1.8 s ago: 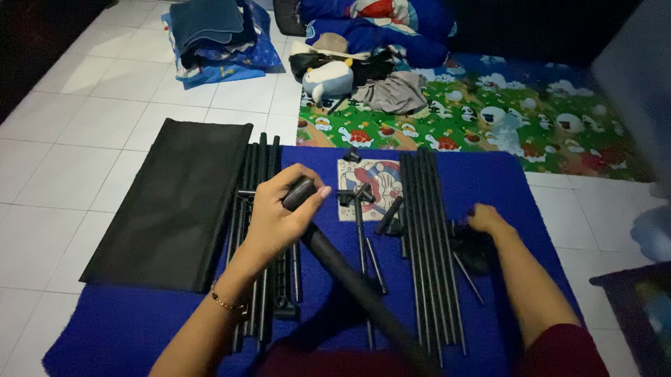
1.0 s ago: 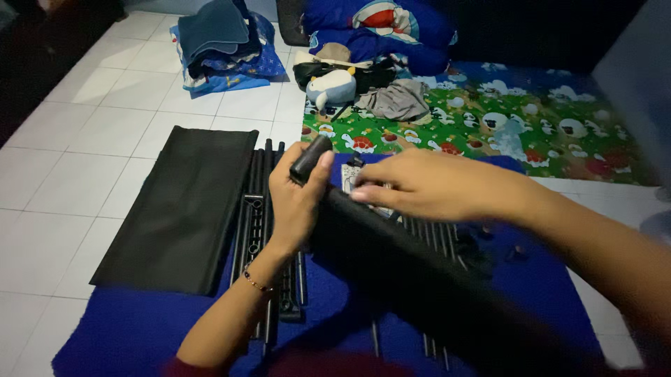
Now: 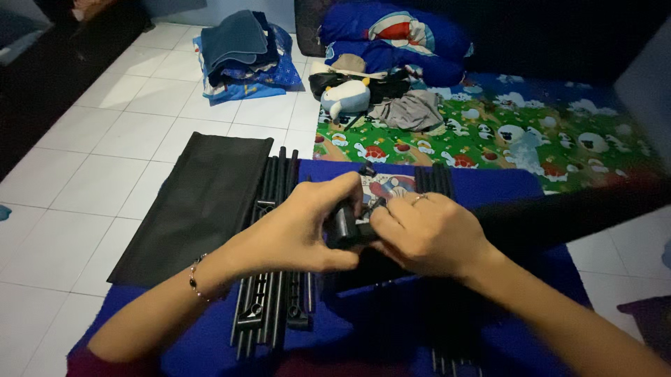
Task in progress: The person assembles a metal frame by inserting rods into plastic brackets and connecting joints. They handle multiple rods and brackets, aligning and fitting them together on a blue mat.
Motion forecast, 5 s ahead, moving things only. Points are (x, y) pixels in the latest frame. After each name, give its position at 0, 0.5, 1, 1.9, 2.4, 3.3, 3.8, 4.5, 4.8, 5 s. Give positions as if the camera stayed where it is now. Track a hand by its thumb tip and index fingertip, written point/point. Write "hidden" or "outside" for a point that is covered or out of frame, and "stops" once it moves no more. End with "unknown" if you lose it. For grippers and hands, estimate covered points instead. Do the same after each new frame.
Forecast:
black fabric shelf panel with rods: (514, 230) (530, 254) (536, 257) (532, 209) (441, 135) (562, 206) (577, 247) (611, 308) (617, 324) (618, 324)
black plastic side bracket: (340, 239) (339, 274) (339, 287) (327, 198) (287, 214) (340, 235) hidden hidden hidden hidden
left hand: (360, 258)/(359, 208) (355, 307)/(350, 256) (352, 322)/(347, 274) (360, 207)/(341, 150) (203, 69)/(210, 67) (336, 274)/(348, 185) (367, 288)/(348, 275) (355, 372)/(351, 347) (360, 376)/(328, 354) (337, 376)/(335, 355)
right hand: (374, 246)/(385, 226) (385, 274)/(400, 259) (396, 284)/(399, 264) (390, 202)/(386, 169) (396, 314)/(394, 277) (411, 210)/(408, 187) (403, 254)/(424, 223) (411, 344)/(459, 302) (411, 366)/(448, 312) (416, 366)/(460, 321)

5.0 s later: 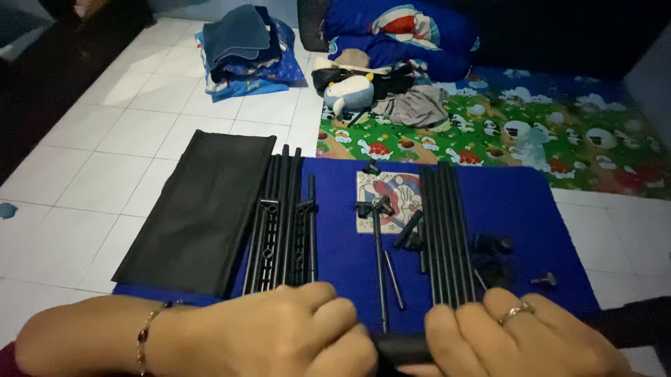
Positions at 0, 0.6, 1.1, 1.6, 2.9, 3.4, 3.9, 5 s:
black fabric shelf panel with rods: (629, 325) (513, 220) (518, 224) (522, 231) (500, 235) (511, 242) (520, 234) (522, 157)
black plastic side bracket: hidden (350, 218) (350, 214) (350, 219) (352, 217) (357, 222) (358, 218) (363, 187)
left hand: (341, 372)/(338, 350) (379, 171)/(369, 152) (377, 149)/(368, 140) (368, 169)/(363, 160) (375, 173)/(378, 161) (384, 173)/(374, 163) (369, 157)/(364, 137) (418, 86)/(401, 82)
right hand: (420, 362)/(465, 319) (389, 178)/(413, 166) (379, 171)/(384, 163) (374, 185)/(386, 180) (384, 183)/(381, 190) (378, 181)/(389, 177) (369, 169)/(373, 159) (390, 119)/(407, 111)

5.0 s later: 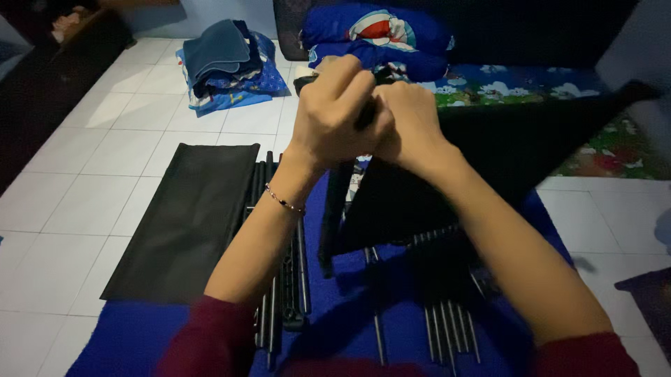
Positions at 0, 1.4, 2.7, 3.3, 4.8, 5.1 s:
black fabric shelf panel with rods: (488, 157) (477, 196) (465, 179) (471, 187) (461, 158) (449, 177)
black plastic side bracket: (335, 199) (309, 186) (309, 193) (310, 190) hidden (309, 189)
left hand: (379, 97)/(361, 95) (302, 137)/(303, 132) (293, 116)/(298, 132) (298, 104)/(301, 119) (305, 108)/(307, 114) (299, 106)/(301, 116)
right hand: (361, 129)/(377, 120) (316, 157)/(321, 146) (318, 158)/(320, 151) (321, 156)/(331, 153) (316, 143)/(322, 147) (327, 152)/(329, 158)

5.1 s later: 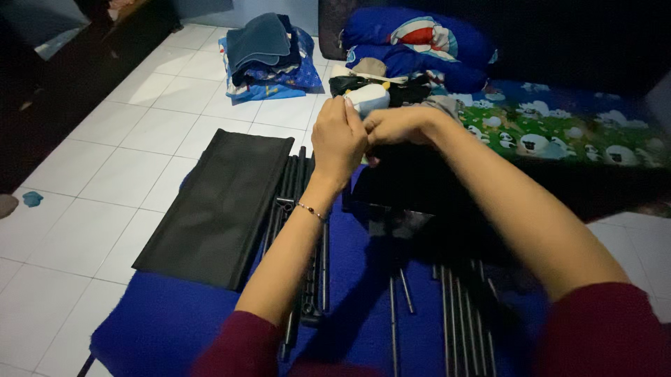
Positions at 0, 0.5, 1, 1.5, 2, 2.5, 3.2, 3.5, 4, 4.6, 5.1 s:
black fabric shelf panel with rods: (493, 192) (510, 196) (512, 211) (513, 199) (506, 197) (511, 197) (503, 199) (502, 194) (490, 165) (484, 162) (469, 137)
black plastic side bracket: (347, 186) (347, 181) (350, 180) (350, 183) (349, 185) (351, 181) (351, 187) (349, 189) (346, 193) (335, 173) (332, 174)
left hand: (350, 102)/(349, 112) (351, 94)/(351, 106) (353, 95)/(351, 109) (365, 91)/(355, 112) (362, 85)/(353, 112) (360, 91)/(354, 109) (353, 85)/(354, 101) (353, 83)/(354, 98) (349, 94)/(348, 104) (314, 86)/(320, 100) (312, 93)/(315, 104)
right hand: (366, 151)/(366, 157) (405, 156)/(398, 136) (438, 167)/(443, 151) (423, 139)/(411, 108) (364, 131)/(366, 128) (348, 149)/(349, 152) (367, 128)/(375, 132) (363, 134)/(368, 130) (356, 134)/(365, 135) (341, 136)/(346, 134) (335, 137)/(338, 129)

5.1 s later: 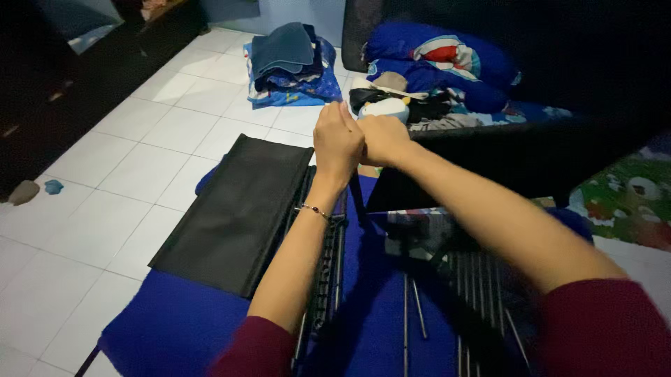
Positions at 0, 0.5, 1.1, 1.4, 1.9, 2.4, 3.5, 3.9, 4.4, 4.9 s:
black fabric shelf panel with rods: (498, 162) (497, 148) (510, 185) (530, 180) (481, 161) (454, 162) (394, 143) (333, 133) (315, 171) (315, 234)
black plastic side bracket: (355, 186) (302, 164) (342, 168) (361, 165) (561, 282) (525, 320) (504, 278) (506, 202) (488, 193) (441, 186)
left hand: (344, 105)/(345, 116) (270, 103)/(274, 107) (326, 97)/(321, 112) (342, 104)/(364, 97) (387, 196)/(396, 207) (365, 161)/(386, 163) (338, 185)/(343, 179) (344, 193)/(306, 180) (378, 249)/(354, 222) (424, 278)/(438, 259)
right hand: (359, 150)/(363, 142) (377, 143)/(392, 141) (358, 147)/(359, 151) (385, 130)/(387, 131) (540, 142)/(576, 121) (555, 222)/(611, 199) (475, 278)/(475, 259) (447, 250)/(457, 234) (457, 247)/(456, 228) (438, 242)/(434, 236)

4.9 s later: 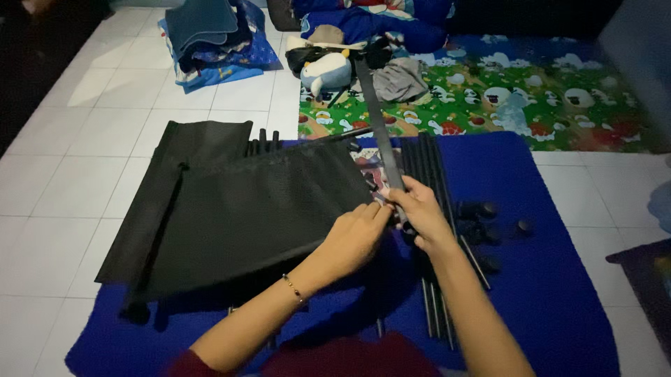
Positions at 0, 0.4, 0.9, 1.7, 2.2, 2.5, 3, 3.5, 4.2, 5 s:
black fabric shelf panel with rods: (262, 215) (266, 216) (262, 222) (258, 225) (252, 224) (231, 208) outside outside (135, 135) (265, 204)
black plastic side bracket: (380, 136) (380, 150) (364, 163) (390, 164) (457, 183) (420, 181) (287, 221) (261, 226) hidden hidden
left hand: (378, 231)/(387, 209) (384, 226)/(384, 218) (391, 228)/(383, 223) (387, 241)/(373, 239) (374, 254)/(373, 242) (350, 224)/(350, 215) (97, 114)/(74, 109) outside outside (346, 238)/(354, 213)
right hand: (387, 192)/(384, 187) (387, 197)/(392, 186) (387, 203)/(387, 203) (412, 203)/(411, 206) (460, 235)/(471, 231) (425, 238)/(431, 229) (303, 274)/(317, 244) (251, 311)/(259, 272) (355, 201)/(356, 167) (381, 224)/(377, 209)

